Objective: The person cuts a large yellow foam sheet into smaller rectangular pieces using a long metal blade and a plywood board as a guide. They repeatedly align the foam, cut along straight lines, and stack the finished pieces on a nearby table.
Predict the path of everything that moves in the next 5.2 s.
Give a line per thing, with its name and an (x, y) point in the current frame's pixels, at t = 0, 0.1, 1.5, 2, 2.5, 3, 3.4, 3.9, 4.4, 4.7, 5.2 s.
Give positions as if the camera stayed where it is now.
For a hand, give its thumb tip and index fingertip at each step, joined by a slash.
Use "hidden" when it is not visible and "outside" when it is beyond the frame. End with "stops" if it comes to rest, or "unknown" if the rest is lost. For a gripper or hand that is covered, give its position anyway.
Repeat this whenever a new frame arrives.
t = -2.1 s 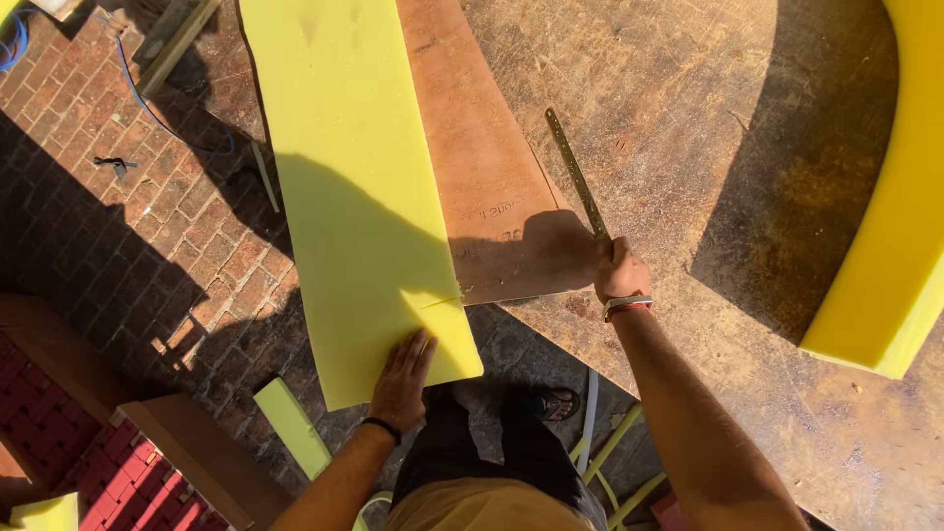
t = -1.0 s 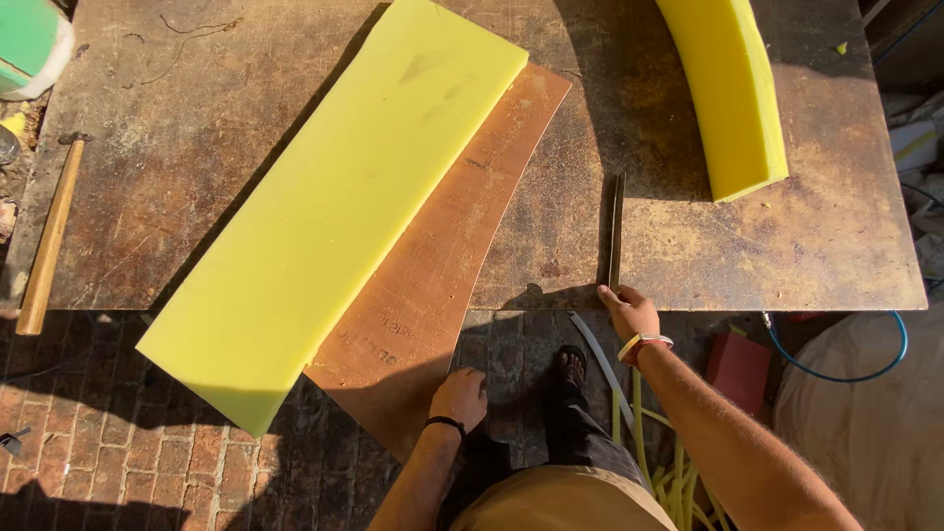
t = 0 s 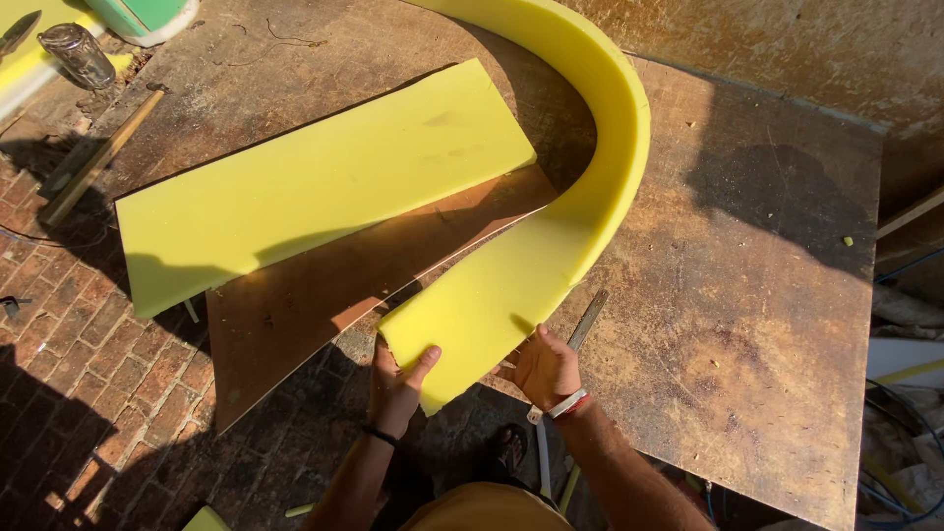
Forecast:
long yellow foam strip: (590, 207) (580, 202) (393, 242) (388, 228) (419, 226) (430, 211) (444, 210) (483, 195) (499, 183) (508, 184) (514, 184)
left hand: (436, 349)/(422, 325) (408, 358)/(394, 332) (239, 308)/(232, 316) (232, 312)/(224, 323) (348, 305)/(331, 268) (342, 306)/(327, 271) (393, 282)/(383, 244) (416, 271)/(411, 232) (407, 270)/(406, 232) (406, 264)/(404, 227) (460, 230)/(455, 192)
right hand: (540, 324)/(505, 312) (568, 292)/(534, 286) (510, 236)/(514, 226) (492, 236)/(496, 229) (493, 247)/(498, 239) (488, 254)/(499, 243) (486, 257)/(496, 250) (560, 210)/(578, 221) (568, 218)/(581, 217) (564, 226)/(586, 233) (567, 237)/(579, 243)

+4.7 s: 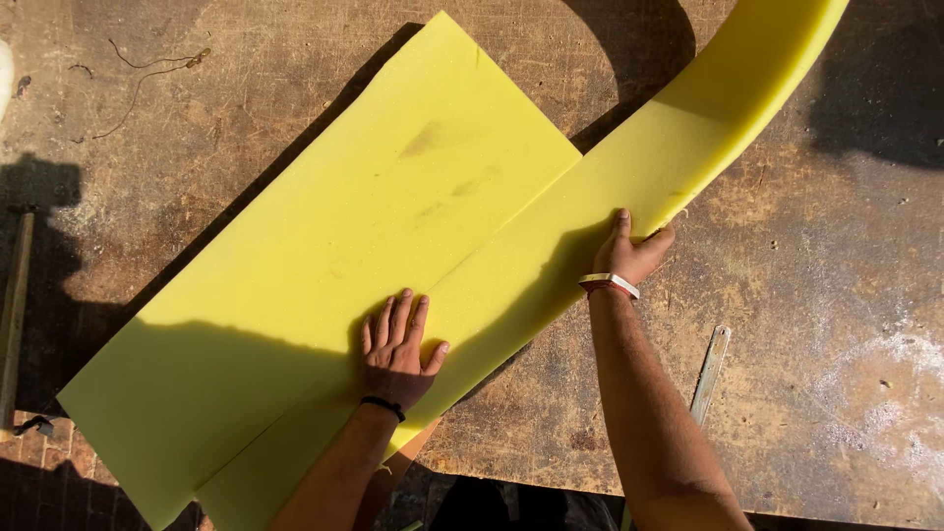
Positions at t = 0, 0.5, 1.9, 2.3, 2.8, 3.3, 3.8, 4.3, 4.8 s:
long metal blade: (706, 383) (706, 383) (664, 393) (628, 180) (665, 252) (743, 172) (896, 155) (541, 500) (513, 456)
long yellow foam strip: (568, 236) (570, 230) (605, 230) (611, 203) (590, 239) (527, 305) (403, 357) stops
tapered yellow foam piece: hidden hidden hidden hidden hidden (746, 83) (865, 86) (612, 344) (438, 425)
left hand: (443, 341)/(423, 292) (494, 264)/(470, 215) (574, 242)/(567, 189) (569, 241)/(563, 187) (586, 244)/(567, 186) (585, 242)/(566, 182) (578, 240)/(558, 192) (481, 434)/(459, 399) outside
right hand: (629, 212)/(663, 213) (637, 226)/(654, 227) (664, 450)/(683, 449) (658, 230)/(658, 220) (695, 288)/(691, 289) (713, 233)/(739, 229) (799, 147)/(806, 154) (541, 410)/(537, 417) (506, 421)/(508, 412)

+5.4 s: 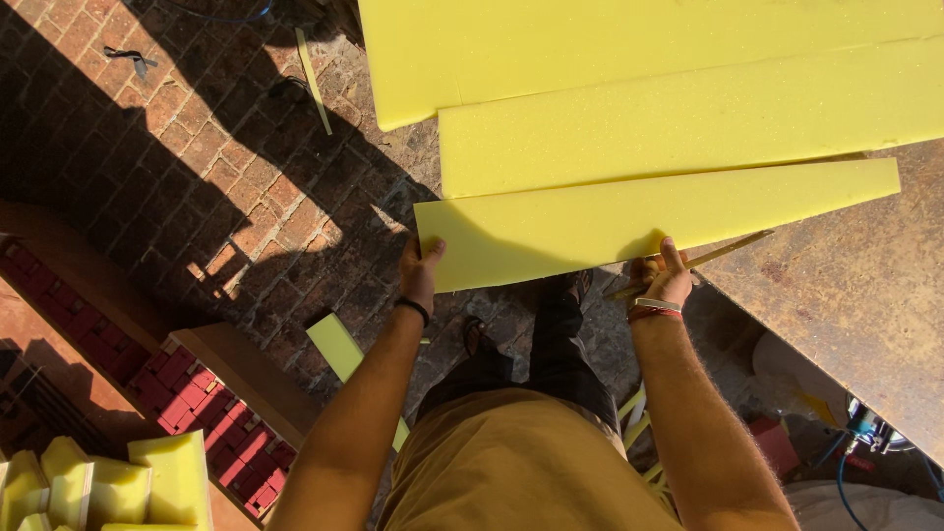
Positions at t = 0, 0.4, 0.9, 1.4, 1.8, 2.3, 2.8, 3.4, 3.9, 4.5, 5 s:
long metal blade: (708, 257) (700, 256) (720, 263) (707, 267) (720, 269) (725, 262) (771, 294) (711, 150) (651, 124) stops
tapered yellow foam piece: (649, 217) (650, 215) (661, 222) (661, 229) (681, 229) (666, 234) (655, 236) (639, 226) (644, 224) stops
left hand: (440, 238)/(438, 228) (445, 237)/(434, 226) (536, 226)/(519, 168) (582, 227)/(569, 157) (578, 224)/(566, 161) (618, 219)/(617, 155) (613, 211)/(612, 160) (614, 206)/(615, 153) (572, 209)/(564, 171) (464, 208)/(425, 201) (512, 210)/(495, 195)
right hand: (669, 239)/(668, 235) (665, 236)/(664, 238) (666, 243)/(674, 250) (651, 248)/(675, 253) (652, 250)/(679, 256) (648, 246)/(665, 259) (699, 274)/(715, 291) (656, 191)/(674, 203) (612, 183)/(652, 179) stops

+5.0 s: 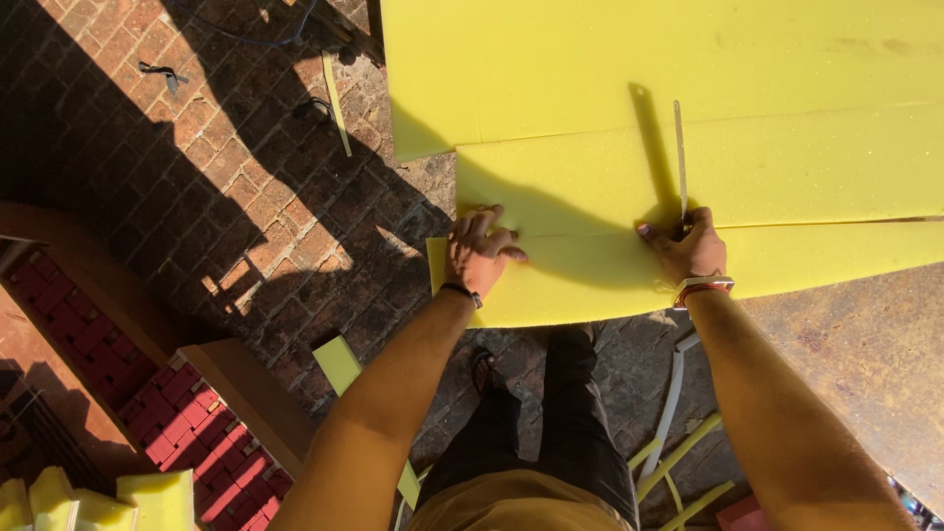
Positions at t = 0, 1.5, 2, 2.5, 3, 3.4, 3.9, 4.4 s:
long metal blade: (681, 170) (814, 105) (746, 208) (908, 258) (905, 219) (857, 268) outside outside
plywood board: hidden outside outside (688, 92) (688, 100) (673, 68) stops
wide yellow foam sheet: (664, 59) (600, 139) (560, 259) (655, 350) (649, 353) (639, 337) stops
long yellow foam strip: (715, 174) outside (334, 122) (517, 252) (532, 274) outside stops
tapered yellow foam piece: (671, 273) outside outside (510, 17) (528, 18) outside stops
left hand: (528, 254)/(511, 237) outside outside (441, 172)/(445, 162) (560, 166)/(579, 125) (761, 122)/(780, 71) (796, 88)/(810, 31) (806, 86)/(829, 20)
right hand: (639, 231)/(679, 225) (769, 118)/(753, 106) (720, 211)/(699, 206) (876, 255)/(848, 246) (783, 301)/(774, 296) (880, 264)/(836, 252) (921, 26)/outside outside

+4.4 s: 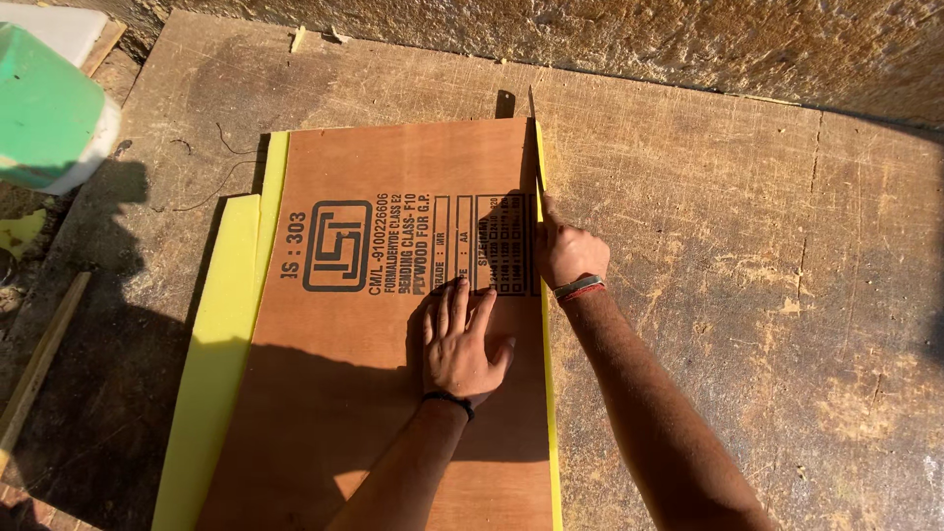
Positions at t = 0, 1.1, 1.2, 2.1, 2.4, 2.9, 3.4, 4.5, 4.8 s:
long metal blade: (537, 155) (543, 324) (543, 387) outside outside outside outside outside outside
plywood board: (398, 339) (398, 339) (398, 339) (398, 339) (398, 339) (398, 339) (398, 339) (438, 356) (535, 425)
wide yellow foam sheet: (549, 369) (549, 369) (549, 369) (549, 369) (549, 369) (549, 369) (549, 369) outside outside
long yellow foam strip: (273, 184) (273, 184) (273, 184) (273, 184) (273, 184) (273, 184) hidden (303, 198) (309, 326)
tapered yellow foam piece: (207, 361) (207, 361) (207, 361) (207, 361) (207, 361) (207, 361) (207, 361) (257, 384) (360, 526)
left hand: (507, 341)/(489, 288) (507, 328)/(489, 280) (506, 326)/(488, 278) outside/(496, 465) outside/(501, 454) outside/(492, 443) outside/(473, 440) outside/(251, 529) outside
right hand: (539, 225)/(549, 193) (543, 396)/(547, 363) (545, 445)/(551, 409) outside outside outside outside outside outside

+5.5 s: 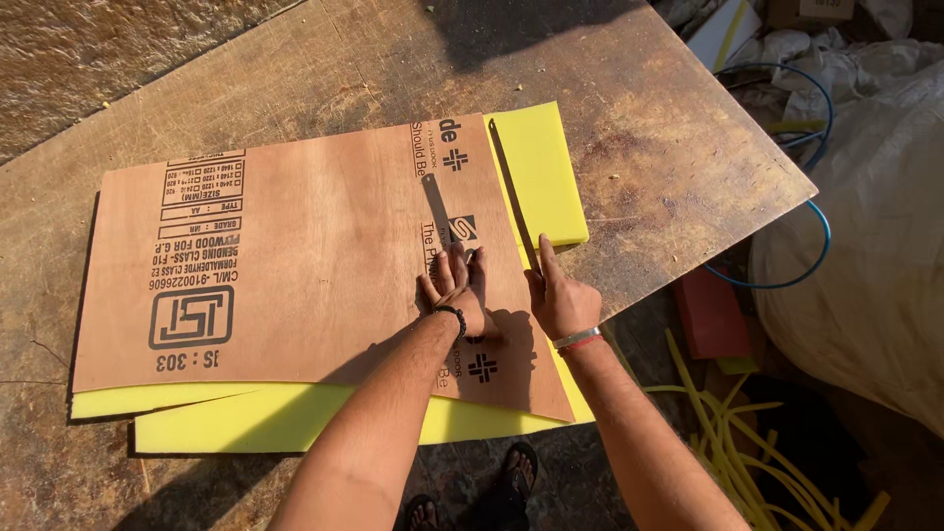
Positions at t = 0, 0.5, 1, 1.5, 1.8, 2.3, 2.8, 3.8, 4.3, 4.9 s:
long metal blade: (513, 199) (477, 110) (545, 349) (549, 366) (587, 498) (646, 352) (562, 270) outside outside outside
plywood board: (325, 265) (327, 263) (327, 263) (327, 263) (327, 263) (323, 257) (331, 283) (470, 316) hidden hidden
wide yellow foam sheet: (543, 170) (530, 186) (530, 186) (530, 186) (530, 186) hidden hidden hidden hidden hidden
tapered yellow foam piece: (280, 419) (307, 421) (307, 421) (307, 421) (307, 421) (313, 411) (379, 437) (487, 501) hidden hidden
rectangular yellow foam block: hidden hidden hidden hidden hidden (545, 183) (545, 183) (901, 508) outside outside
left hand: (498, 337)/(478, 244) (502, 353)/(475, 258) (503, 353)/(474, 255) (510, 436)/(512, 355) (509, 423)/(515, 347) (501, 404)/(508, 357) (493, 293)/(499, 280) (731, 474)/(822, 519) outside outside
right hand: (531, 274)/(543, 237) (489, 172)/(489, 147) (563, 405)/(556, 364) (566, 422)/(559, 385) outside (623, 428)/(627, 424) (555, 330)/(561, 336) outside outside outside

